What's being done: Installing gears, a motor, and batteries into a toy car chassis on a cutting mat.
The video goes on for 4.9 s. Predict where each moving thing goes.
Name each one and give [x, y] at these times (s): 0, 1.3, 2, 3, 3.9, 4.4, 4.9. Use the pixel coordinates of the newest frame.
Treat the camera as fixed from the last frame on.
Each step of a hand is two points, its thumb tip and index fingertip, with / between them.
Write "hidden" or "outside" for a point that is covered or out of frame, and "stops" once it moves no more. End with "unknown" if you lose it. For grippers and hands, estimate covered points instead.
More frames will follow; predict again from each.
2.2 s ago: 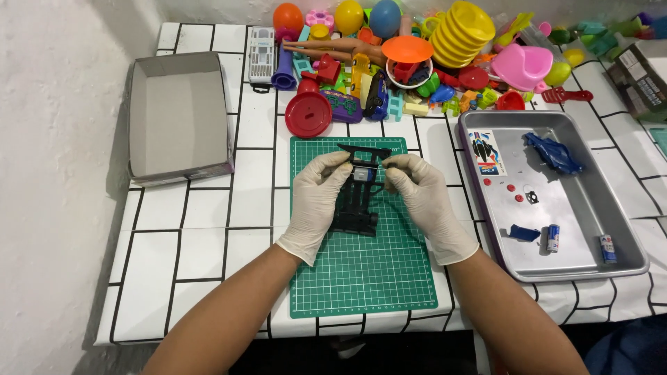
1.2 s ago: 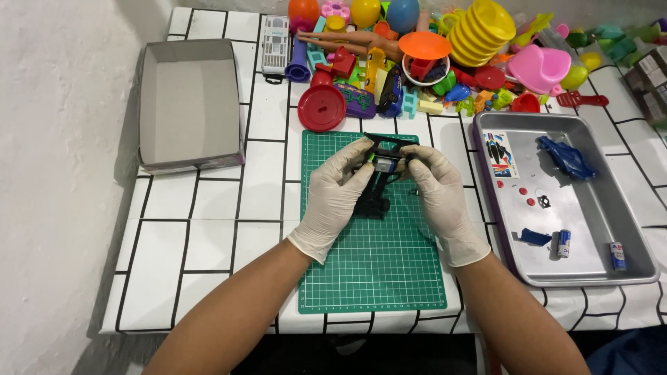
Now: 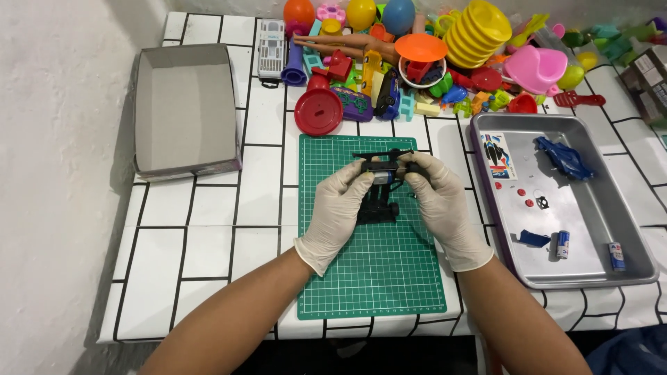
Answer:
black toy car chassis: [378, 189] [382, 189] [380, 187] [379, 186] [383, 151] [394, 195] [361, 148]
black wheel with metal axle: [411, 168] [406, 165] [405, 165] [404, 162] [378, 117] hidden hidden
left hand: [378, 172]/[380, 157] [382, 174]/[380, 149] [380, 176]/[376, 146] [375, 180]/[378, 148] [338, 171]/[354, 133] [380, 206]/[394, 184] [351, 161]/[353, 135]
right hand: [407, 173]/[405, 156] [403, 168]/[408, 146] [402, 167]/[405, 149] [439, 157]/[406, 160] [416, 167]/[427, 134] [411, 163]/[414, 137] [391, 163]/[400, 147]

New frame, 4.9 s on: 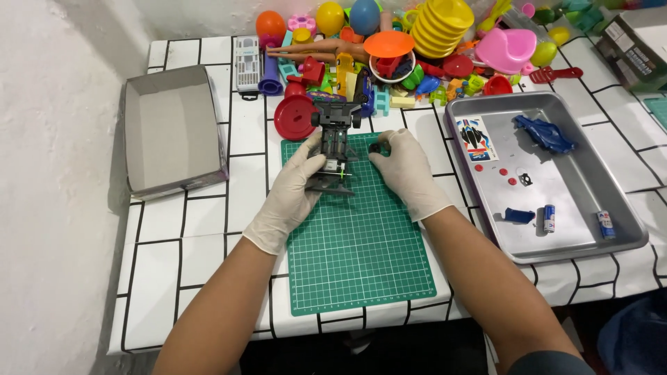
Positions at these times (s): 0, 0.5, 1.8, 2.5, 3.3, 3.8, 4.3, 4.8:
black toy car chassis: [333, 146] [318, 139] [323, 138] [326, 141] stops
small black wheel: [377, 149] [352, 166] stops
left hand: [325, 159]/[326, 134] [324, 156]/[306, 125] [331, 159]/[310, 123] [332, 161]/[313, 123] [335, 161]/[316, 124] stops
right hand: [371, 158]/[379, 141] [351, 177]/[344, 153] [353, 169]/[350, 153] [353, 168]/[349, 157] [356, 168]/[351, 161] stops

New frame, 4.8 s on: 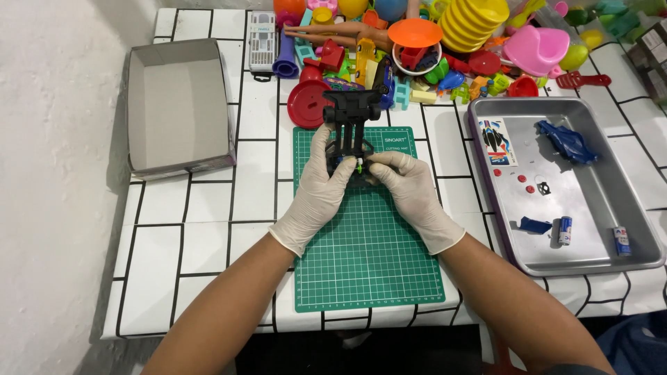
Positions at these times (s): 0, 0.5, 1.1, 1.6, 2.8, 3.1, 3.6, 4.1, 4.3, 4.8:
black toy car chassis: [350, 136] [347, 130] [338, 139] [337, 139] [342, 151] [360, 179] [360, 182] [360, 184] [360, 186] [362, 179]
black wheel with metal axle: hidden hidden [330, 174] [329, 175] [327, 180] [337, 203] hidden hidden hidden [339, 200]
small black wheel: [368, 166] [368, 157] [370, 159] [368, 160] [365, 177] [371, 211] [371, 215] [371, 217] [372, 218] [377, 209]
left hand: [355, 158]/[336, 119] [354, 147]/[356, 125] [340, 138]/[337, 126] [339, 133]/[336, 124] [348, 142]/[346, 134] [367, 172]/[362, 161] [367, 175]/[363, 163] [366, 178]/[363, 168] [366, 180]/[362, 170] [357, 170]/[358, 166]
right hand: [369, 165]/[368, 157] [370, 156]/[366, 146] [396, 144]/[369, 165] [362, 172]/[378, 125] [374, 171]/[372, 145] [370, 171]/[380, 127] [369, 171]/[371, 136] [373, 169]/[373, 139] [374, 171]/[371, 143] [536, 192]/[536, 185]

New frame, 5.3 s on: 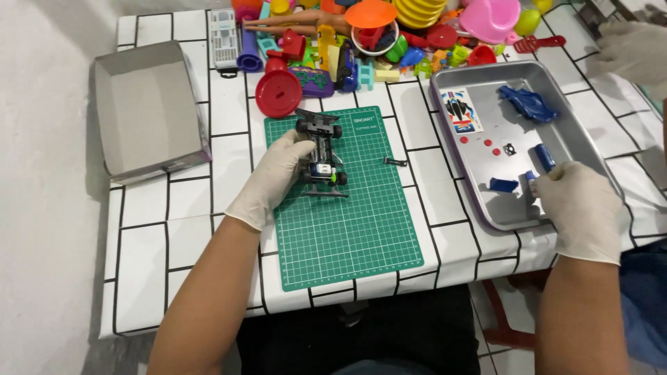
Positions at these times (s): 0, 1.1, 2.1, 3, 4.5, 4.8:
blue and white AA battery: [532, 183] [500, 153] [330, 137] [322, 142] [326, 140] [328, 142]
left hand: [316, 146]/[321, 136] [310, 135]/[321, 140] [314, 137]/[324, 129] [322, 141]/[332, 131] [336, 138]/[345, 145] [337, 147]/[343, 156]
right hand: [548, 186]/[544, 186] [497, 164]/[497, 151] [339, 156]/[337, 139] [331, 157]/[332, 132] [326, 163]/[346, 110] [325, 165]/[356, 105]

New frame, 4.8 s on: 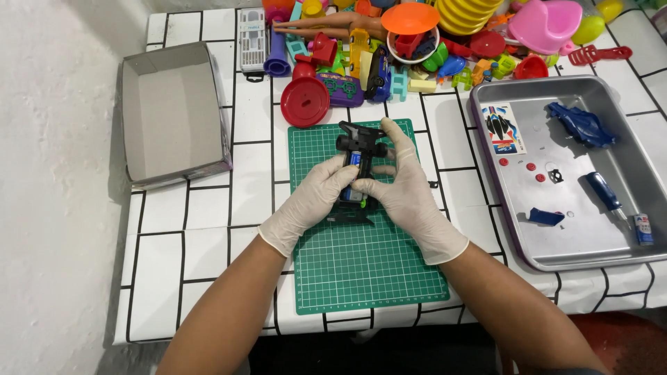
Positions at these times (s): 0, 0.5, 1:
right hand: [349, 186]/[387, 121] [351, 188]/[389, 116] [375, 174]/[407, 116]

